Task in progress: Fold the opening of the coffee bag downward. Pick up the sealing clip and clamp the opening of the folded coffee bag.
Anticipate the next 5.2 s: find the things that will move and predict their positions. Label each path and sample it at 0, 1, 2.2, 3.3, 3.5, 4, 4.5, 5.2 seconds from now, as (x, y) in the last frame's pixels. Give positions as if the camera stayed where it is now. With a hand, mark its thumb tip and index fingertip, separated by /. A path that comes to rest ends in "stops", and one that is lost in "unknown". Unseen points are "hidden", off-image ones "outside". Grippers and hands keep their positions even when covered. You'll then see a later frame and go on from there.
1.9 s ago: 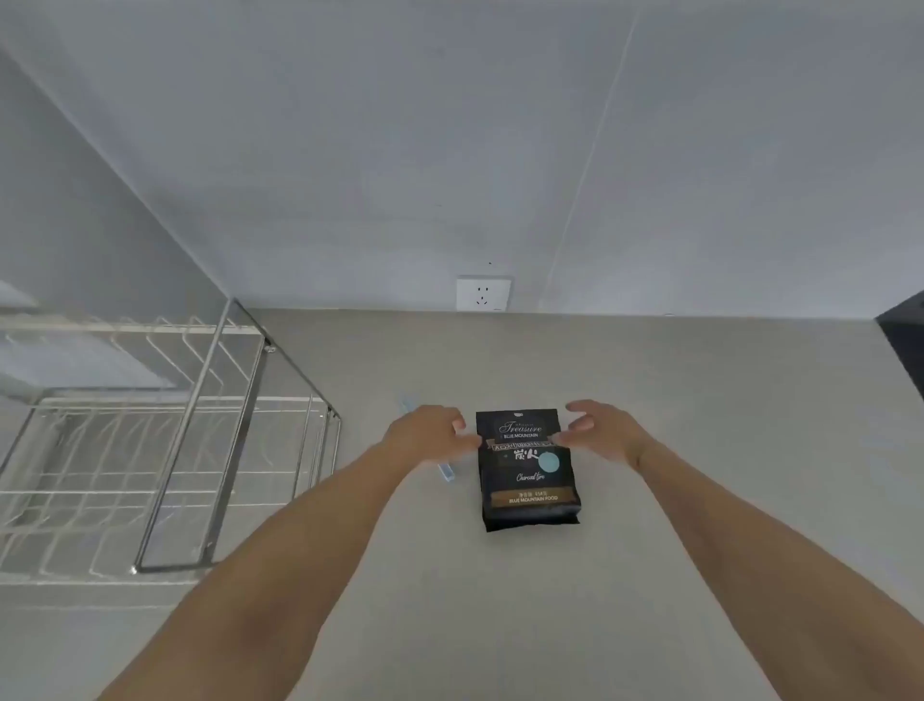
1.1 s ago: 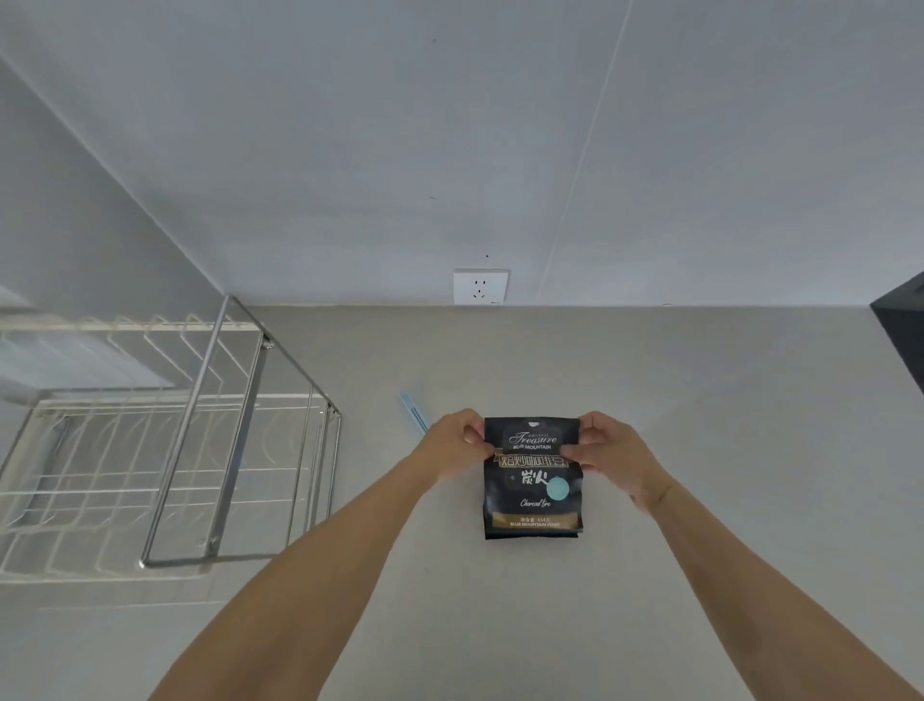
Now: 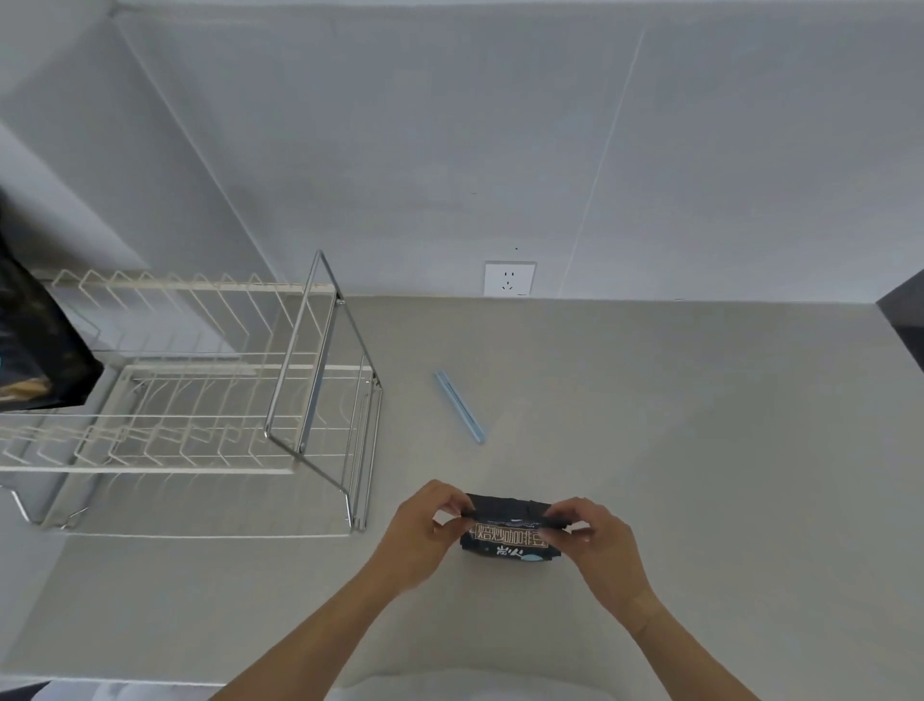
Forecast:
small black coffee bag: (510, 529) (510, 522) (512, 531) (517, 533) (519, 531) (527, 533) (548, 540) (550, 541)
light blue sealing clip: (461, 408) (459, 398) (503, 509) (519, 512) (525, 510) (534, 511) (559, 509) (561, 513)
left hand: (459, 521)/(470, 515) (454, 430)/(447, 434) (456, 520)/(448, 513) (472, 519)/(484, 491) (480, 518)/(489, 491) (516, 518)/(520, 488) (566, 513)/(565, 489) (558, 515)/(559, 503)
right hand: (546, 535)/(545, 523) (545, 527)/(547, 516) (560, 537)/(553, 500) (579, 555)/(572, 492) (575, 549)/(577, 491) (570, 530)/(577, 504) (567, 519)/(576, 507) (570, 519)/(575, 509)

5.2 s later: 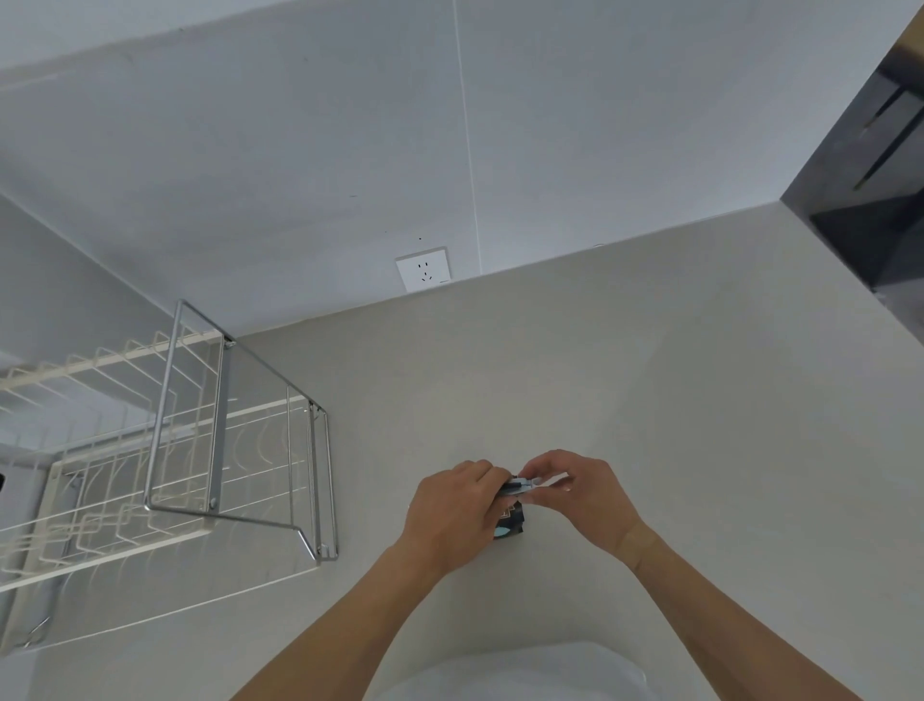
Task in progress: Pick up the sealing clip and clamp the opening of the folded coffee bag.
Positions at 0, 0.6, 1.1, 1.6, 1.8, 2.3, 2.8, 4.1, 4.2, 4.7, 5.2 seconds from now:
small black coffee bag: (507, 517) (508, 516) (501, 516) (499, 517) (498, 518) (498, 520) (495, 520) (450, 525) stops
light blue sealing clip: (513, 487) (513, 487) (504, 490) (509, 489) (513, 489) (494, 495) (494, 498) (441, 503) (442, 503) (442, 507) (445, 512)
left hand: (506, 491)/(507, 479) (509, 489)/(506, 483) (497, 493)/(504, 485) (502, 488)/(503, 479) (495, 495)/(500, 489) (487, 486)/(498, 489) (487, 490)/(495, 497) (428, 494)/(429, 483) (428, 497)/(428, 486) (428, 492)/(425, 490) (426, 501)/(421, 495)
right hand: (520, 491)/(523, 480) (520, 490)/(523, 483) (516, 495)/(521, 484) (516, 498)/(515, 481) (508, 499)/(511, 485) (503, 499)/(509, 489) (500, 504)/(504, 496) (440, 484)/(436, 488) (439, 485)/(436, 489) (442, 486)/(439, 495) (438, 499)/(433, 496)

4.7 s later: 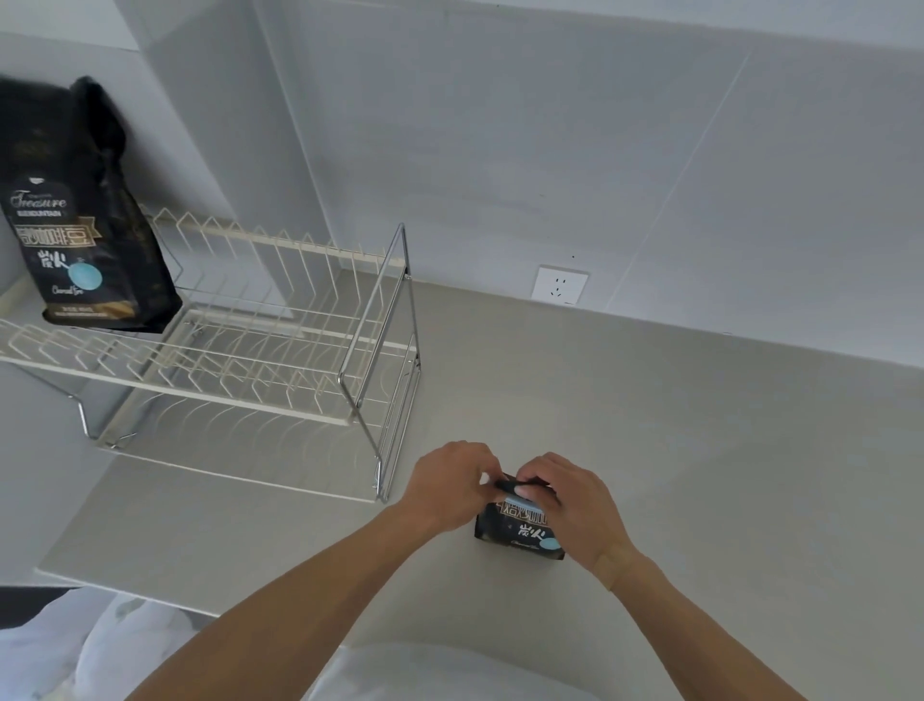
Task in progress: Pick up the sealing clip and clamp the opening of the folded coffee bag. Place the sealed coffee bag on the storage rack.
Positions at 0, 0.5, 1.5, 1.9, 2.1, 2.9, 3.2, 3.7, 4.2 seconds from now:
small black coffee bag: (517, 520) (520, 525) (535, 529) (529, 525) (530, 521) (529, 506) (548, 497) (562, 392) (337, 188)
light blue sealing clip: (518, 503) (518, 509) (538, 511) (533, 508) (532, 507) (533, 492) (553, 475) (575, 353) (340, 134)
left hand: (509, 484)/(505, 480) (504, 491)/(498, 483) (537, 497)/(528, 491) (498, 507)/(506, 496) (498, 498)/(503, 489) (495, 520)/(507, 471) (518, 493)/(526, 452) (504, 415)/(528, 302) (275, 241)/(291, 99)
right hand: (527, 484)/(521, 491) (519, 494)/(514, 490) (541, 501)/(540, 499) (558, 524)/(557, 512) (561, 510)/(564, 506) (541, 534)/(553, 483) (562, 520)/(581, 465) (594, 417)/(625, 339) (375, 211)/(417, 125)

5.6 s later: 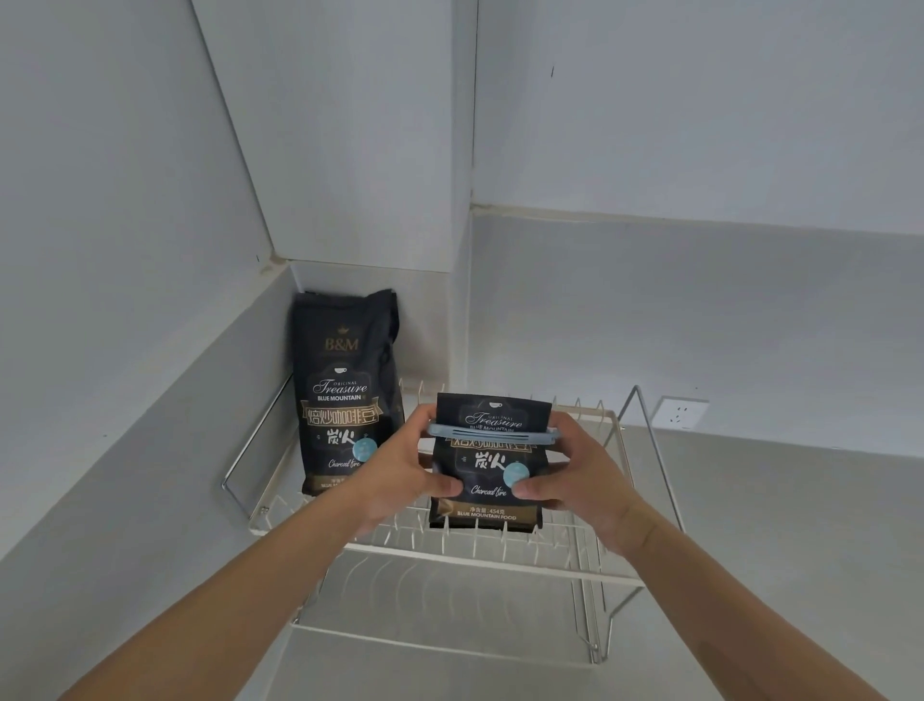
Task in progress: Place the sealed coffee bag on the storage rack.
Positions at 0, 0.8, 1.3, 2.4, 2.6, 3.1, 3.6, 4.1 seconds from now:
small black coffee bag: (489, 461) (489, 453) (487, 452) (487, 428) (488, 427) (487, 428) (492, 436) (487, 429)
light blue sealing clip: (492, 435) (491, 424) (489, 424) (490, 403) (490, 404) (490, 409) (496, 416) (491, 403)
left hand: (463, 492)/(461, 420) (472, 461)/(453, 410) (468, 487)/(447, 409) (463, 470)/(444, 378) (460, 470)/(449, 380) (464, 463)/(440, 375) (462, 456)/(457, 401) (462, 431)/(444, 392)
right hand: (510, 494)/(520, 430) (504, 464)/(524, 418) (506, 505)/(522, 420) (500, 477)/(531, 396) (499, 472)/(531, 393) (502, 470)/(541, 387) (507, 466)/(533, 412) (503, 440)/(535, 400)

